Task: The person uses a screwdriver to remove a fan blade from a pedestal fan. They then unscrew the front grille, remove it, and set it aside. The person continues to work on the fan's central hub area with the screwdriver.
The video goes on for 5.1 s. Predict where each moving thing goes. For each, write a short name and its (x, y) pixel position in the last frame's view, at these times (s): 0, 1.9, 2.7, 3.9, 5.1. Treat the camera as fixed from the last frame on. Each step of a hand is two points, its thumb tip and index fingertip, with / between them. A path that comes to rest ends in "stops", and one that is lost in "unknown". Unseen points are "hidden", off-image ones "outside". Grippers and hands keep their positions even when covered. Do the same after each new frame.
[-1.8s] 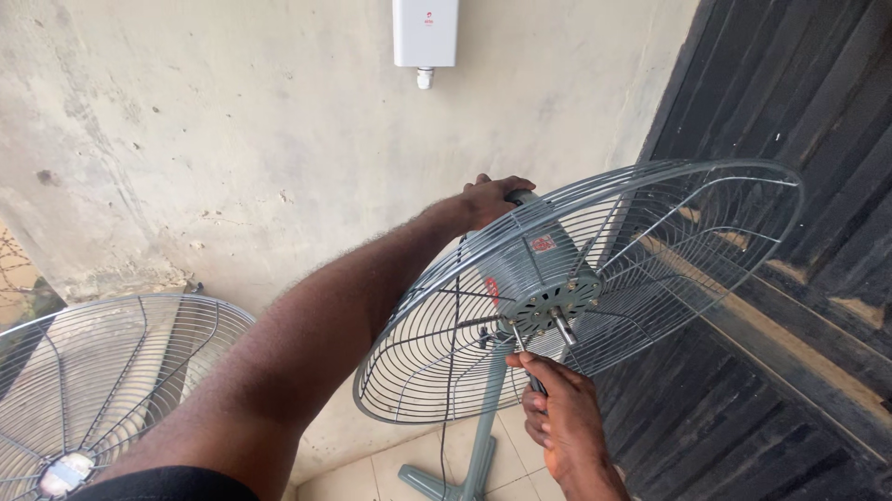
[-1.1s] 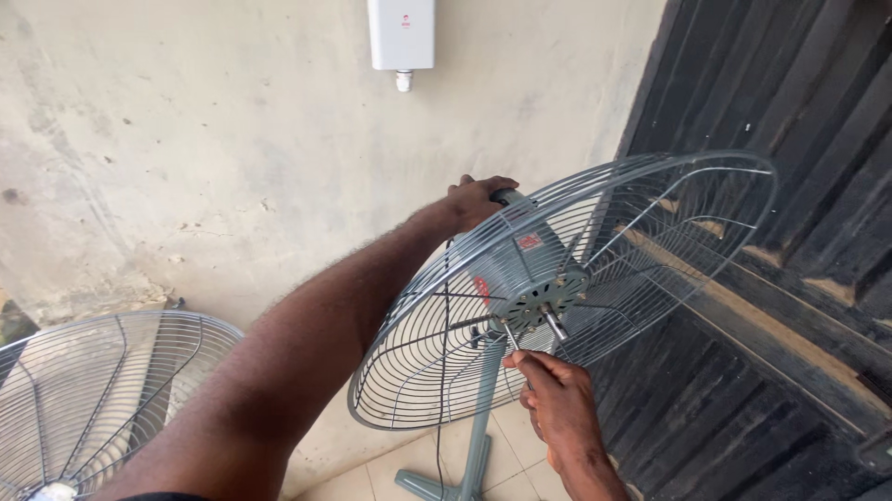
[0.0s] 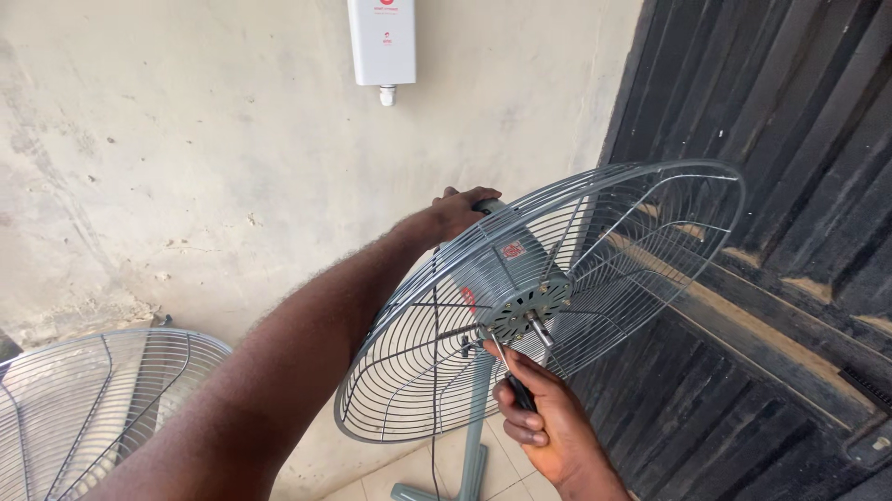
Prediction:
black-handled screwdriver: (511, 376) (560, 489) (553, 411) (528, 378) (594, 364)
grey pedestal fan with rear wire grille: (516, 283) (530, 288) (530, 288) (523, 285) (538, 284)
left hand: (496, 227)/(497, 197) (317, 333)/(328, 332) (557, 441)/(543, 424) (505, 374)/(477, 339) (547, 354)/(494, 320)
right hand: (514, 358)/(490, 350) (547, 500)/(542, 476) (554, 419)/(542, 397) (524, 387)/(520, 365) (593, 364)/(588, 343)

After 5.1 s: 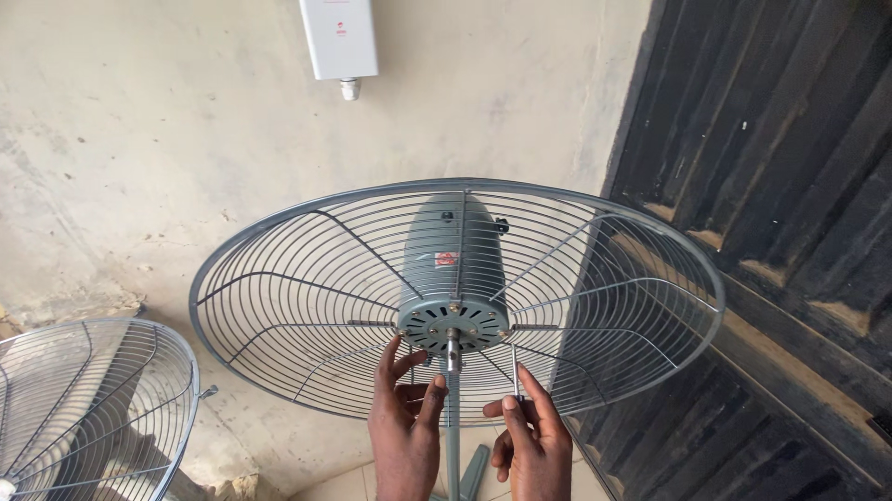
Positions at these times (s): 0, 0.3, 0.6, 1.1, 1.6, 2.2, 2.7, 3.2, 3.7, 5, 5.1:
black-handled screwdriver: (517, 391) (520, 390) (515, 378) (519, 378) (517, 380) (505, 379) (505, 378) (508, 381) (505, 372) (511, 379) (515, 377)
left hand: (443, 377)/(398, 334) (458, 371)/(446, 363) (462, 368)/(454, 370) (466, 365)/(452, 360) (470, 363)/(472, 369) (437, 360)/(433, 360) (434, 367)/(416, 354) (444, 376)/(417, 350) (453, 377)/(417, 350) (462, 358)/(419, 344) (463, 358)/(417, 345)
right hand: (510, 392)/(519, 366) (511, 391)/(521, 363) (507, 382)/(515, 350) (509, 375)/(516, 349) (511, 380)/(513, 357) (499, 381)/(499, 364) (502, 380)/(499, 358) (517, 370)/(497, 358) (506, 366)/(496, 355) (501, 385)/(505, 360) (507, 384)/(510, 358)

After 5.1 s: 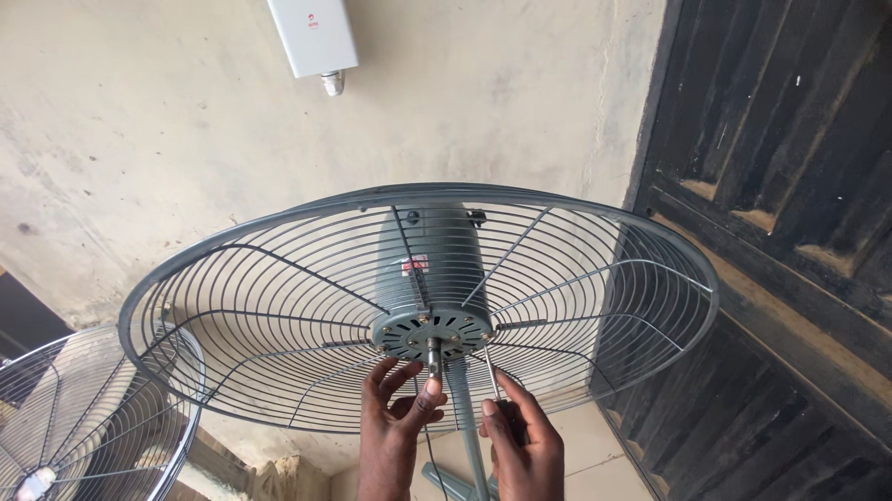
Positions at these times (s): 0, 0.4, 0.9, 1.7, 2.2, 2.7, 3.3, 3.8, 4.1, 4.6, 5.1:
black-handled screwdriver: (499, 397) (497, 386) (507, 387) (501, 389) (498, 387) (495, 388) (493, 390) (486, 383) stops
grey pedestal fan with rear wire grille: (432, 303) (427, 304) (422, 304) (358, 354) (399, 331) (406, 326) (396, 325) (391, 321) (391, 323) (390, 323) (383, 325)
left hand: (433, 379)/(395, 361) (433, 379)/(394, 367) (397, 376)/(382, 375) (401, 195)/(370, 136) (490, 134)/(496, 199) (477, 191)/(493, 271) (474, 197)/(493, 276) (472, 198)/(488, 276) (465, 198)/(484, 274) (468, 200)/(486, 275) (460, 197)/(482, 278)
right hand: (487, 405)/(496, 374) (496, 389)/(492, 355) (518, 379)/(492, 355) (514, 381)/(481, 358) (507, 376)/(485, 345) (507, 372)/(483, 352) (482, 385)/(483, 350) (480, 382)/(477, 349) (470, 382)/(476, 347) (469, 382)/(482, 348) (468, 380)/(480, 353)

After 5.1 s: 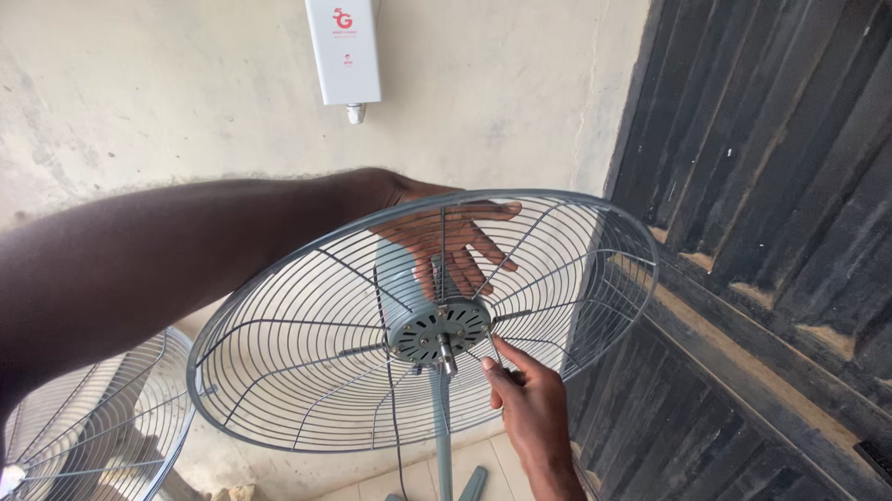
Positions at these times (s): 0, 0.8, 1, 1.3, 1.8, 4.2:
black-handled screwdriver: (500, 367) (500, 367) (501, 367) (505, 389) (507, 376) hidden
grey pedestal fan with rear wire grille: (435, 305) (436, 306) (436, 307) (435, 308) (437, 305) (453, 309)
left hand: (514, 202)/(511, 273) (511, 205)/(510, 273) (511, 203)/(512, 273) (511, 207)/(513, 275) (507, 211)/(507, 265) (419, 400)/(357, 369)
right hand: (490, 363)/(496, 344) (493, 362)/(494, 339) (491, 363)/(496, 341) (499, 365)/(494, 347) (492, 384)/(500, 355) (519, 431)/(513, 419)

